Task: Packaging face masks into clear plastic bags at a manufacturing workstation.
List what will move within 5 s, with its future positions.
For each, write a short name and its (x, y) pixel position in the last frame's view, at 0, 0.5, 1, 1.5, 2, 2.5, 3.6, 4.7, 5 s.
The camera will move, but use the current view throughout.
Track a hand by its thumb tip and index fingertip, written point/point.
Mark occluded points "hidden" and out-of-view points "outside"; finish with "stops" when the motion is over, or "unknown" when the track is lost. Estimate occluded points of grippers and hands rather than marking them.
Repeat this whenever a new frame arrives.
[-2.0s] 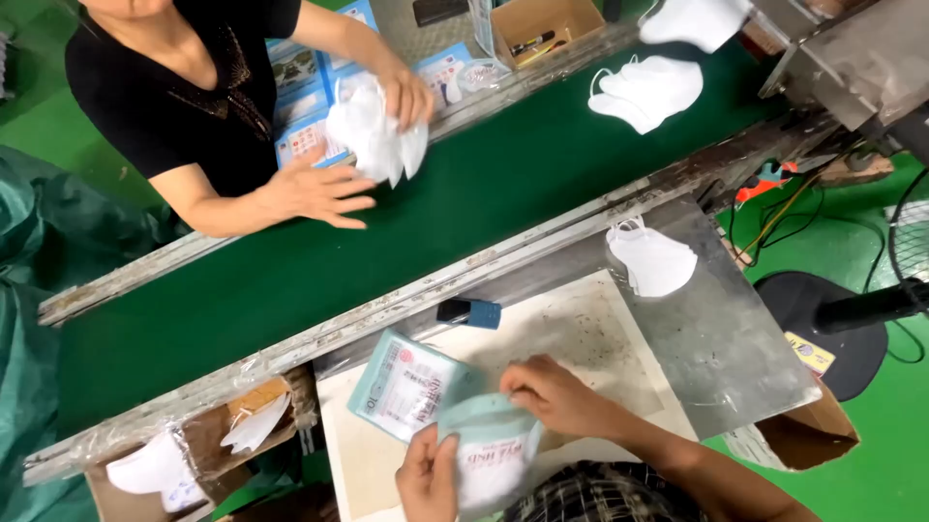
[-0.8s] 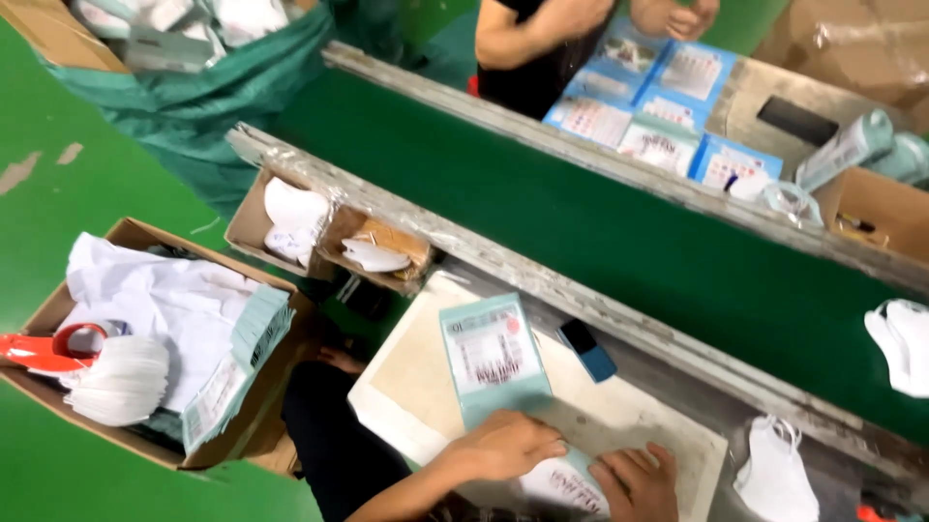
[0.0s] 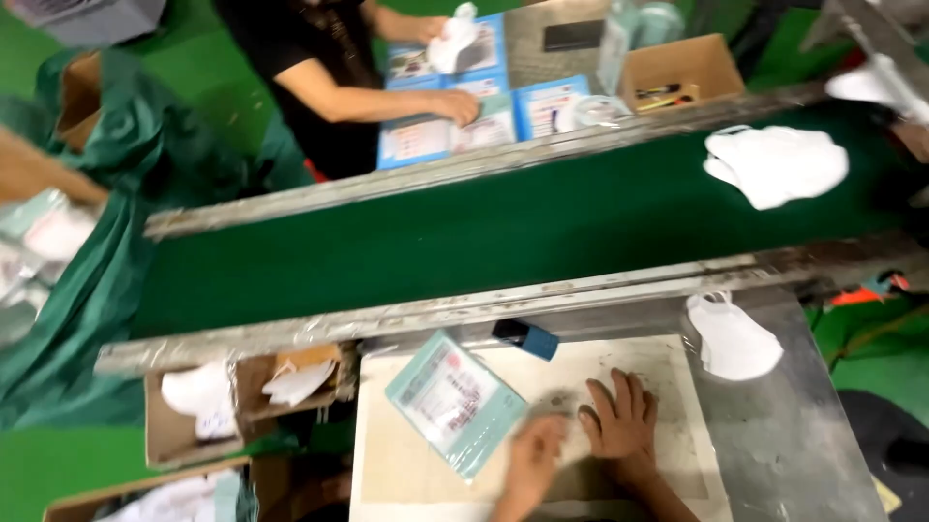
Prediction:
bunch of white face masks: (778, 164) (778, 164) (778, 164) (778, 164) (589, 202) (595, 413) outside (576, 452) (568, 454)
left hand: (556, 432)/(562, 428) (605, 459)/(606, 451) (607, 460)/(610, 453) (521, 314)/(519, 303) (581, 219)/(552, 211) (579, 456)/(566, 361) (560, 476)/(554, 441) (565, 474)/(552, 443) (492, 446)/(489, 436)
right hand: (583, 413)/(593, 383) (589, 423)/(597, 392) (589, 420)/(600, 391) (650, 338)/(660, 311) (603, 241)/(603, 221) (626, 414)/(618, 345) (660, 419)/(642, 372) (586, 463)/(574, 432) (585, 444)/(579, 429)

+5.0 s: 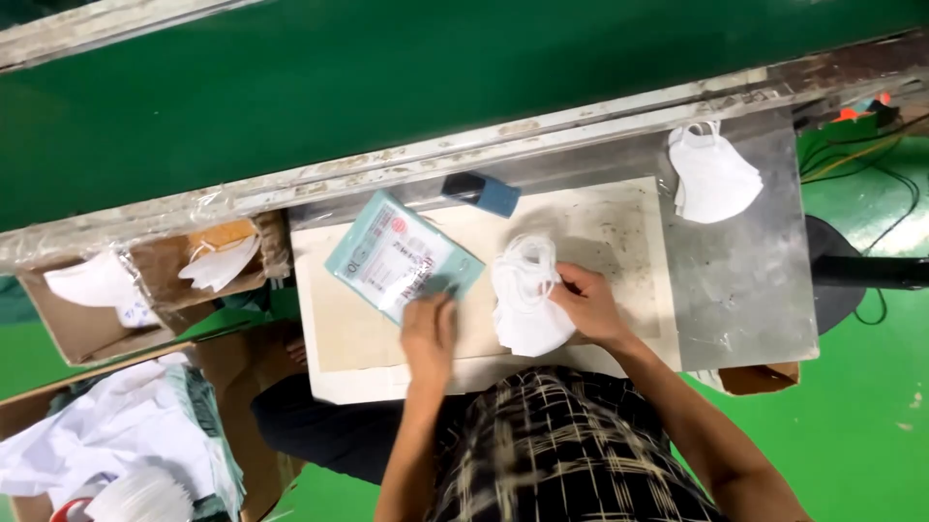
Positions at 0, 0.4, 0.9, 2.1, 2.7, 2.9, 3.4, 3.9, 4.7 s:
bunch of white face masks: (530, 302) (480, 310) (498, 317) hidden hidden hidden hidden hidden hidden
teal and clear plastic pouch: (402, 264) (384, 265) (421, 314) (472, 338) (515, 354) (525, 363) (540, 369) (377, 289) hidden
stack of teal plastic pouches: (402, 264) (402, 264) (402, 264) (402, 264) (402, 264) (402, 264) (402, 264) (412, 269) (423, 275)
left hand: (450, 305)/(445, 295) (436, 310)/(432, 309) (497, 333)/(492, 328) (538, 415)/(537, 392) (457, 326)/(455, 313) (455, 322)/(455, 309) (487, 327)/(481, 310) (293, 286)/(313, 279) (512, 312)/(479, 269)
right hand: (547, 288)/(540, 273) (490, 289)/(480, 280) (499, 291)/(491, 283) (521, 307)/(508, 293) (529, 314)/(511, 290) (535, 295)/(531, 279) (516, 314)/(516, 303) (558, 258)/(563, 222) (575, 258)/(590, 229)

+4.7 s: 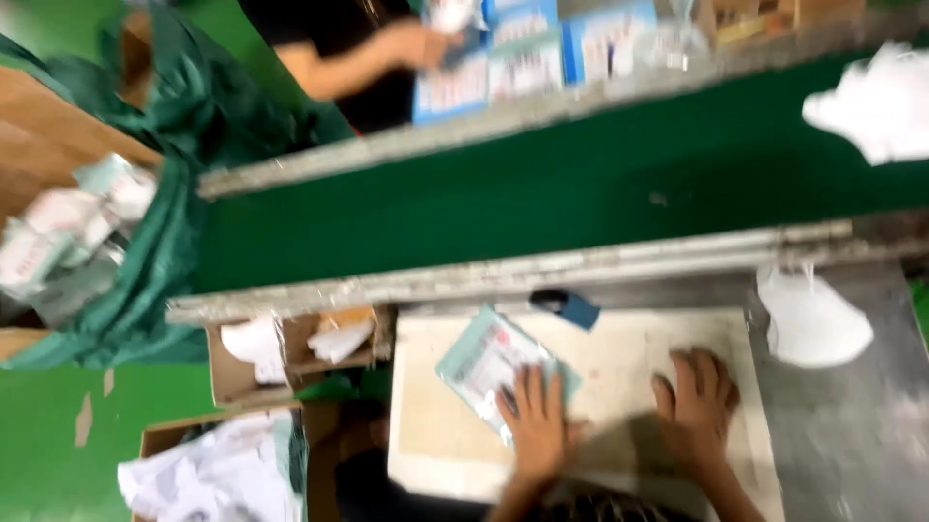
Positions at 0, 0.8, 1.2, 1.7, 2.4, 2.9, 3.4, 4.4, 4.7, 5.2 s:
stack of teal plastic pouches: (502, 368) (471, 349) stops
bunch of white face masks: (875, 107) (875, 107) (875, 107) (875, 107) (875, 107) (680, 155) (604, 376) (544, 423) (560, 421) (573, 380)
teal and clear plastic pouch: (502, 368) (472, 352) stops
left hand: (585, 422)/(556, 373) (618, 432)/(626, 407) (649, 423)/(649, 419) (650, 418)/(647, 413) (582, 188)/(557, 169) (612, 188)/(595, 160) (608, 426)/(583, 353) (561, 468)/(558, 429) (551, 422)/(546, 391) (563, 411)/(549, 383)
right hand: (655, 378)/(672, 351) (653, 384)/(678, 353) (653, 395)/(666, 359) (651, 390)/(661, 361) (779, 201)/(798, 173) (669, 204)/(668, 172) (631, 393)/(623, 319) (657, 370)/(653, 324) (681, 361)/(656, 324) (596, 402)/(609, 326)

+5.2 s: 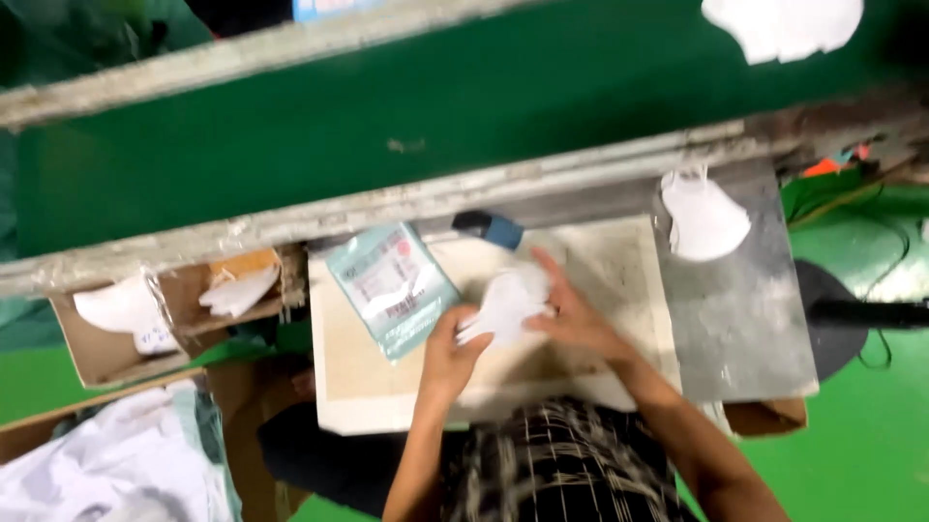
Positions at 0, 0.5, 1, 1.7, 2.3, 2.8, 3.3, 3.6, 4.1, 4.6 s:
bunch of white face masks: (508, 304) (494, 325) (495, 322) (481, 334) (486, 352) (459, 348) (436, 343) (457, 360) hidden hidden
teal and clear plastic pouch: (392, 287) (392, 287) (392, 287) (390, 281) (442, 322) (388, 322) (349, 372) (405, 376) (481, 397) (484, 386)
left hand: (491, 337)/(475, 312) (518, 343)/(483, 304) (452, 329)/(450, 314) (420, 327)/(418, 321) (484, 347)/(486, 345) (455, 352)/(447, 346) (431, 346)/(417, 320) (475, 342)/(477, 329) (477, 385)/(473, 373) (447, 364)/(447, 360)
right hand: (523, 324)/(530, 248) (505, 358)/(511, 274) (520, 309)/(509, 294) (504, 313)/(495, 298) (498, 316)/(498, 313) (501, 309)/(490, 275) (477, 340)/(465, 308) (480, 340)/(467, 328) (498, 372)/(489, 371) (516, 331)/(516, 318)

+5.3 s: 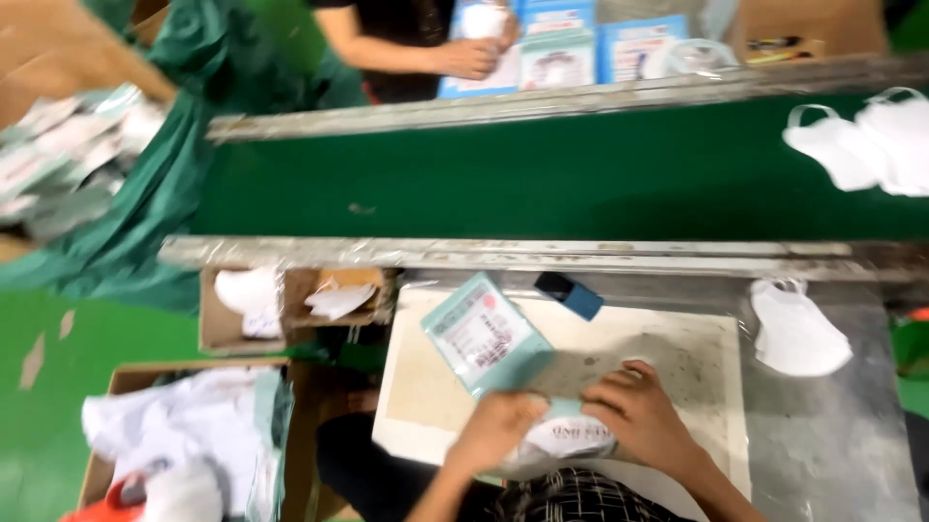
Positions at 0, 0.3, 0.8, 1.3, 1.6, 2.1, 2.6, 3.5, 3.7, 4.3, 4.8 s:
teal and clear plastic pouch: (563, 434) (231, 196) hidden hidden hidden hidden hidden hidden hidden hidden hidden
bunch of white face masks: (868, 145) (868, 145) (868, 145) (868, 145) (868, 145) (868, 145) (717, 152) (620, 363) (605, 386) (514, 465) (591, 391)
left hand: (546, 409)/(551, 410) (232, 331)/(246, 297) (615, 409)/(616, 399) (629, 413)/(626, 407) (629, 410)/(625, 406) (569, 314)/(565, 311) (670, 173)/(628, 166) (605, 421)/(588, 348) (593, 418)/(580, 372) (556, 465)/(554, 436) (562, 410)/(563, 384)
right hand: (588, 410)/(583, 393) (625, 370)/(638, 340) (621, 371)/(638, 346) (618, 371)/(634, 350) (617, 371)/(633, 349) (678, 335)/(689, 311) (706, 203)/(709, 183) (603, 398)/(615, 336) (601, 417)/(618, 344) (684, 386)/(663, 344) (611, 413)/(618, 372)

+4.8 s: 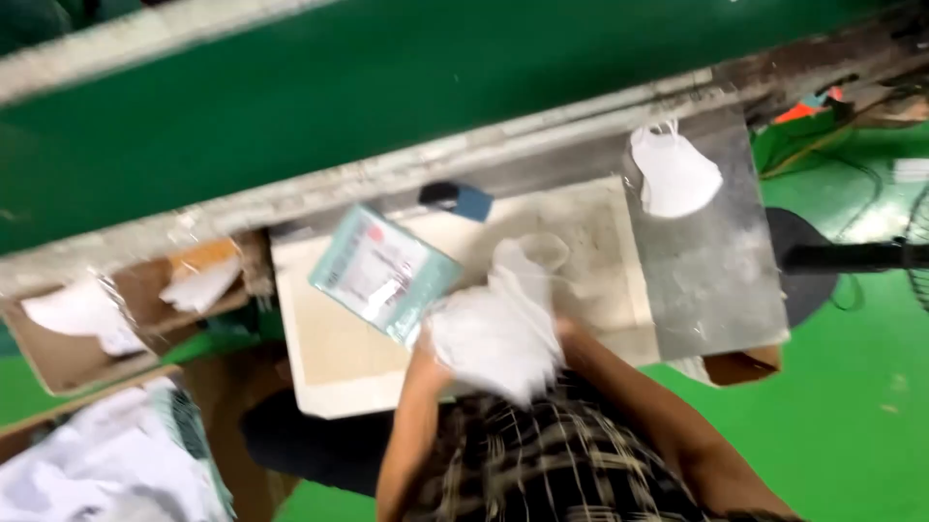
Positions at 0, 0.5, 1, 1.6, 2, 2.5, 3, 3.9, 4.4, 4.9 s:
bunch of white face masks: (496, 331) (505, 331) (497, 329) (430, 396) (459, 379) (394, 387) (421, 352) hidden hidden hidden
teal and clear plastic pouch: (383, 273) (383, 273) (383, 273) (387, 303) (422, 303) (358, 338) (404, 359) (450, 383) (477, 397) (488, 412)
left hand: (483, 330)/(478, 303) (511, 336)/(495, 300) (472, 322)/(463, 306) (435, 344)/(433, 333) (489, 356)/(478, 345) (437, 339)/(422, 315) (494, 338)/(504, 323) (442, 353)/(443, 339) (479, 359)/(475, 346) (496, 363)/(491, 352)
right hand: (530, 318)/(531, 272) (517, 337)/(511, 292) (535, 302)/(526, 293) (472, 314)/(466, 311) (501, 303)/(495, 299) (515, 286)/(492, 227) (489, 319)/(474, 306) (525, 318)/(525, 304) (519, 333)/(522, 334) (532, 338)/(533, 332)

